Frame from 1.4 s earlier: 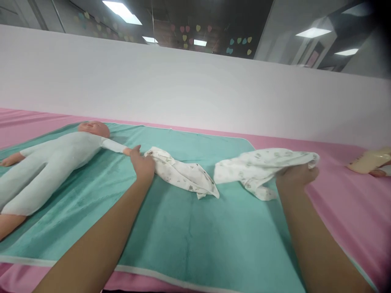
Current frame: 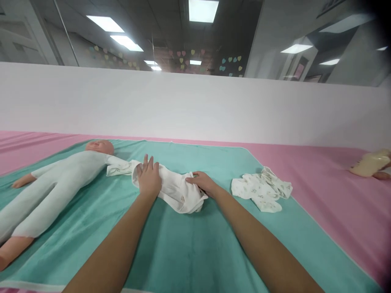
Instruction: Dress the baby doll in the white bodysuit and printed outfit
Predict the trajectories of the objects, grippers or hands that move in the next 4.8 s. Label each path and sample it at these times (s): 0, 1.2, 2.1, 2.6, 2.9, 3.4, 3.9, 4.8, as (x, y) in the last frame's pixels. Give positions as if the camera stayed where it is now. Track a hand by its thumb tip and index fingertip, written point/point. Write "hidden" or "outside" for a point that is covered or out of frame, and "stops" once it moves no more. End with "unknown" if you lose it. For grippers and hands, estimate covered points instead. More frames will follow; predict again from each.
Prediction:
white long-sleeved baby wrap top: (176, 189) (190, 184) (183, 177) (191, 183) (180, 181) (193, 183) stops
left hand: (155, 173)/(159, 165) (156, 169)/(156, 168) (158, 161)/(157, 167) (159, 170)/(157, 168) (144, 161)/(143, 154) (167, 180)/(168, 178) (162, 165)/(160, 170) (168, 179)/(162, 181)
right hand: (188, 180)/(189, 175) (222, 168)/(222, 166) (201, 167)/(203, 169) (230, 131)/(226, 143) (208, 182)/(201, 170) (213, 148)/(212, 153) (223, 178)/(230, 175) (223, 155)/(225, 157)

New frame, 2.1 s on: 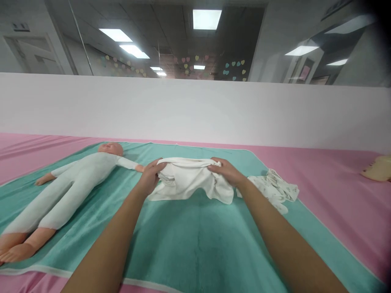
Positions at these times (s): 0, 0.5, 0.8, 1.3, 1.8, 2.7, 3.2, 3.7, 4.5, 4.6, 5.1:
white long-sleeved baby wrap top: (189, 177) (197, 183) (187, 181) (199, 183) (199, 185) (199, 186) (193, 182) (194, 180) (191, 185) (194, 186) (196, 187)
left hand: (166, 163)/(165, 168) (167, 171)/(165, 169) (153, 162)/(153, 156) (174, 180)/(175, 179) (169, 167)/(167, 171) (174, 180)/(169, 182) (170, 171)/(169, 164) (180, 177)/(180, 172) (171, 181)/(177, 178) (167, 178)/(172, 173) (160, 176)/(155, 172)
right hand: (207, 168)/(208, 170) (234, 134)/(230, 145) (213, 182)/(206, 171) (217, 150)/(217, 155) (228, 179)/(235, 176) (228, 157)/(229, 159) (216, 169)/(214, 160) (191, 192)/(190, 182) (204, 187)/(206, 190) (223, 173)/(224, 176) (229, 180)/(235, 185)

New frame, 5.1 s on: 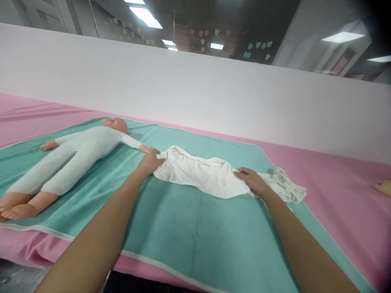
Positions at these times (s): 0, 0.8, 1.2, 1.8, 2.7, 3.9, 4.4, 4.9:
white long-sleeved baby wrap top: (199, 174) (198, 168) (198, 168) (198, 168) (198, 168) (198, 182) (198, 183) (198, 174)
left hand: (163, 159)/(158, 154) (190, 183)/(195, 165) (190, 181)/(193, 162) (192, 184)/(197, 166) (196, 196)/(196, 198) (168, 159)/(171, 157) (159, 159)/(157, 156) (156, 153)/(156, 147)
right hand: (235, 173)/(240, 178) (195, 200)/(192, 179) (196, 190)/(197, 169) (195, 190)/(194, 169) (193, 205)/(184, 208) (236, 164)/(234, 168) (235, 182)/(230, 177) (242, 169)/(236, 161)

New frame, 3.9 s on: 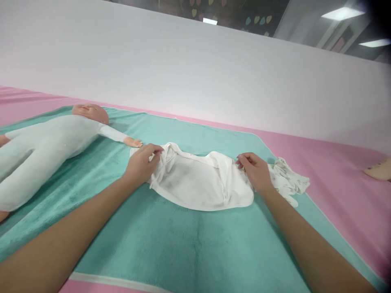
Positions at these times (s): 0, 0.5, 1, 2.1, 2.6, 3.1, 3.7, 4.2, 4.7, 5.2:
white long-sleeved baby wrap top: (197, 180) (196, 180) (196, 170) (191, 165) (190, 164) (191, 164) (194, 165) (193, 164) (193, 166) (193, 168)
left hand: (158, 155)/(162, 153) (148, 154)/(145, 150) (144, 148)/(143, 140) (185, 182)/(178, 188) (182, 172)/(174, 179) (151, 152)/(150, 150) (148, 151)/(149, 148) (147, 150)/(148, 147) (141, 151)/(145, 147) (143, 146)/(144, 143)
right hand: (240, 158)/(236, 161) (239, 177)/(232, 172) (246, 162)/(238, 153) (194, 155)/(195, 150) (176, 149)/(177, 145) (176, 164)/(177, 155) (196, 185)/(193, 187) (197, 184)/(201, 186) (198, 189)/(202, 193) (204, 179)/(205, 190)

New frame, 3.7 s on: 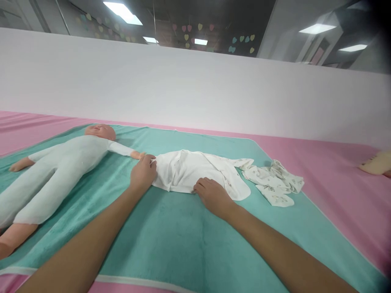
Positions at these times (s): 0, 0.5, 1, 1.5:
right hand: (199, 190)/(196, 193) (200, 189)/(204, 191) (200, 194)/(204, 198) (205, 184)/(207, 195)

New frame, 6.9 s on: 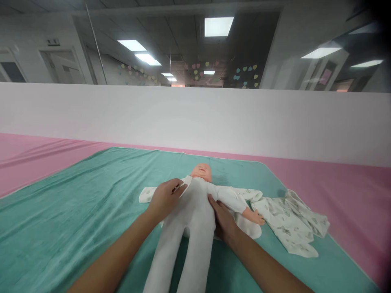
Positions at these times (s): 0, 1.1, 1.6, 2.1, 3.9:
white long-sleeved baby wrap top: (177, 186) (179, 188) (170, 201) (185, 222) (185, 193)
left hand: (183, 185)/(179, 193) (175, 196)/(183, 189) (153, 194)/(159, 193) (204, 192)/(199, 186) (186, 207)/(184, 203)

